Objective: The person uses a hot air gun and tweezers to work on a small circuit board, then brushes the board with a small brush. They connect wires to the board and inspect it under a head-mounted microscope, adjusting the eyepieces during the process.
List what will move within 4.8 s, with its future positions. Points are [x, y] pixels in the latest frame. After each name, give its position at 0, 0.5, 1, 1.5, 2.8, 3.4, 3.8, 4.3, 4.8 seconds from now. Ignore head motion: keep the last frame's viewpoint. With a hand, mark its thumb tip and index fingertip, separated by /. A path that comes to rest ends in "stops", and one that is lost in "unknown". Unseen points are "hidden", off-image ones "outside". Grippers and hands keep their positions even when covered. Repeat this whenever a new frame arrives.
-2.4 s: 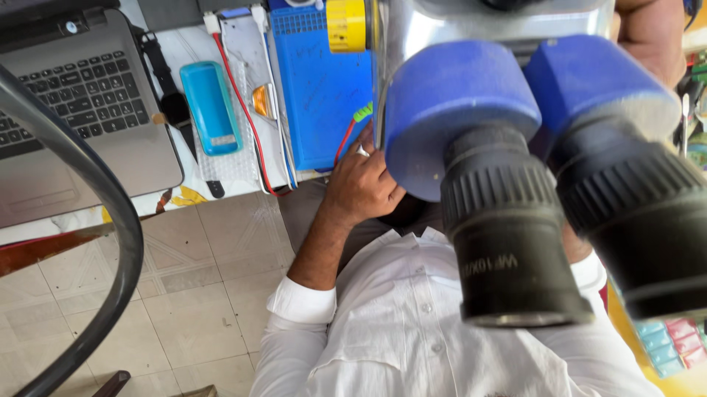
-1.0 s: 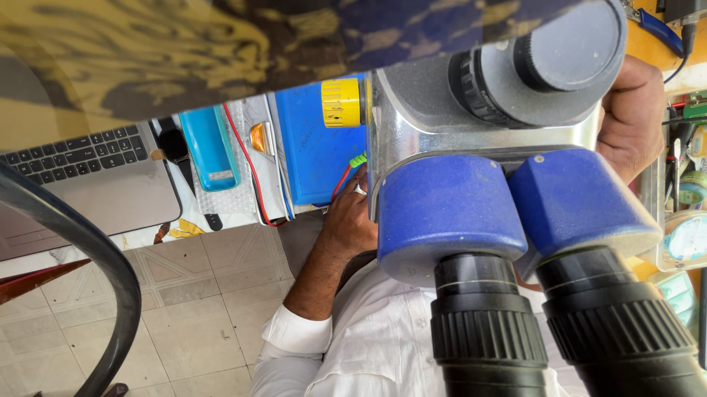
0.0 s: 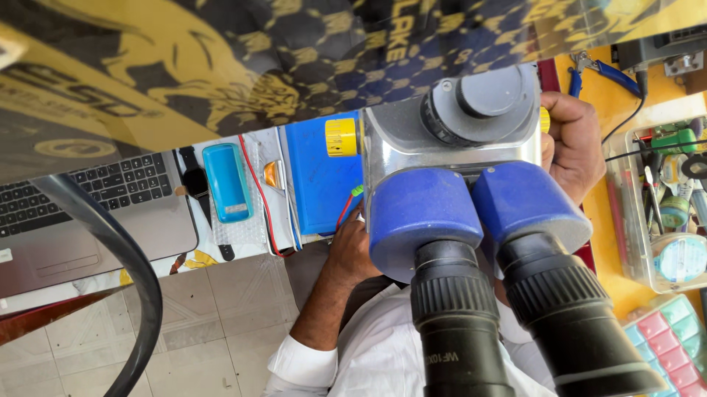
black-framed eyeglasses: hidden hidden hidden [387, 365] [532, 374] [437, 357] [438, 368] stops
stereo microscope with blue eyepiece housings: [464, 176] [477, 257] [477, 257] [477, 257] [477, 257] [477, 257] [477, 257] [473, 155] [485, 167]
left hand: [407, 244]/[399, 208] [395, 237]/[399, 225] [401, 254]/[393, 223] [413, 267]/[407, 229] outside outside/[394, 392] [404, 267]/[402, 241] [417, 233]/[411, 208] [410, 242]/[407, 209]
right hand: [543, 126]/[538, 111] [553, 329]/[589, 263] outside outside/[558, 384] outside outside [529, 279]/[531, 248] [549, 140]/[565, 119] [556, 119]/[563, 105]

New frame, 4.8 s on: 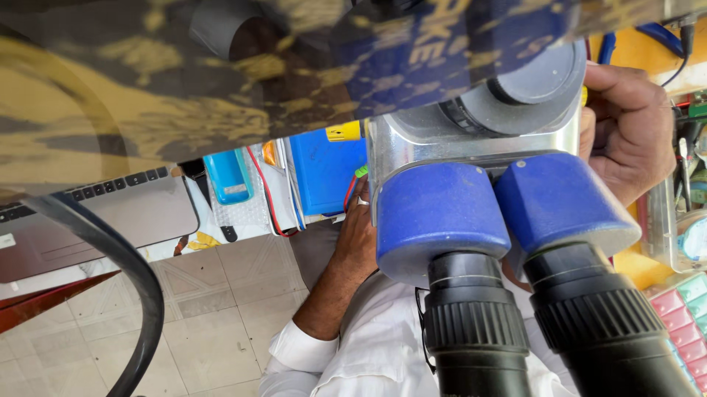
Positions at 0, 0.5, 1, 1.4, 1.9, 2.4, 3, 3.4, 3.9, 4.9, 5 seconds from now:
stereo microscope with blue eyepiece housings: [488, 171] [481, 170] [489, 173] [491, 174] [491, 175] [485, 171] [490, 156] stops
left hand: [410, 223]/[407, 188] [409, 223]/[404, 189] [411, 224]/[403, 188] [414, 229]/[402, 188] [411, 228]/[402, 190] [411, 224]/[402, 190] [411, 218]/[407, 192] [407, 210]/[407, 198] stops
right hand: [577, 100]/[587, 80] [564, 92]/[576, 73] [564, 93]/[586, 75] [539, 100]/[592, 83] [567, 80]/[567, 73] [610, 85]/[556, 69] [425, 200]/[430, 168] [411, 218]/[421, 184] [410, 220]/[424, 186] [414, 213]/[433, 180] [414, 212]/[433, 180]

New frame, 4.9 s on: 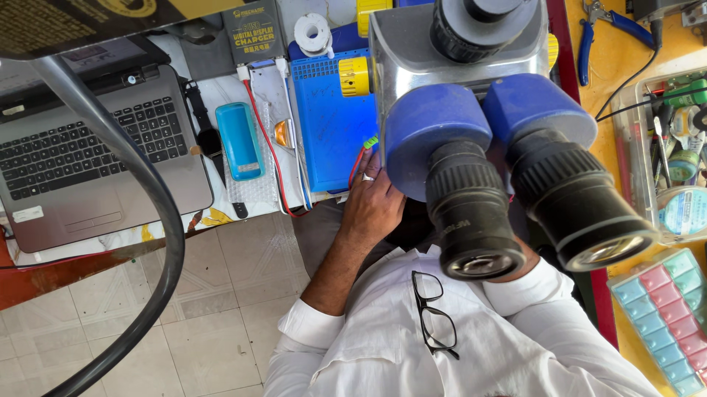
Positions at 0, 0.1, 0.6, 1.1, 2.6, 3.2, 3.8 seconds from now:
left hand: [407, 185]/[407, 169] [403, 187]/[403, 171] [408, 200]/[399, 186] [403, 192]/[403, 178] [453, 160]/[433, 110] [452, 161]/[436, 115] [462, 172]/[431, 114]
right hand: [409, 172]/[425, 143] [409, 172]/[426, 143] [496, 164]/[543, 132] [481, 171]/[582, 93] [499, 169]/[566, 95] [510, 168]/[564, 105] [492, 178]/[580, 94]

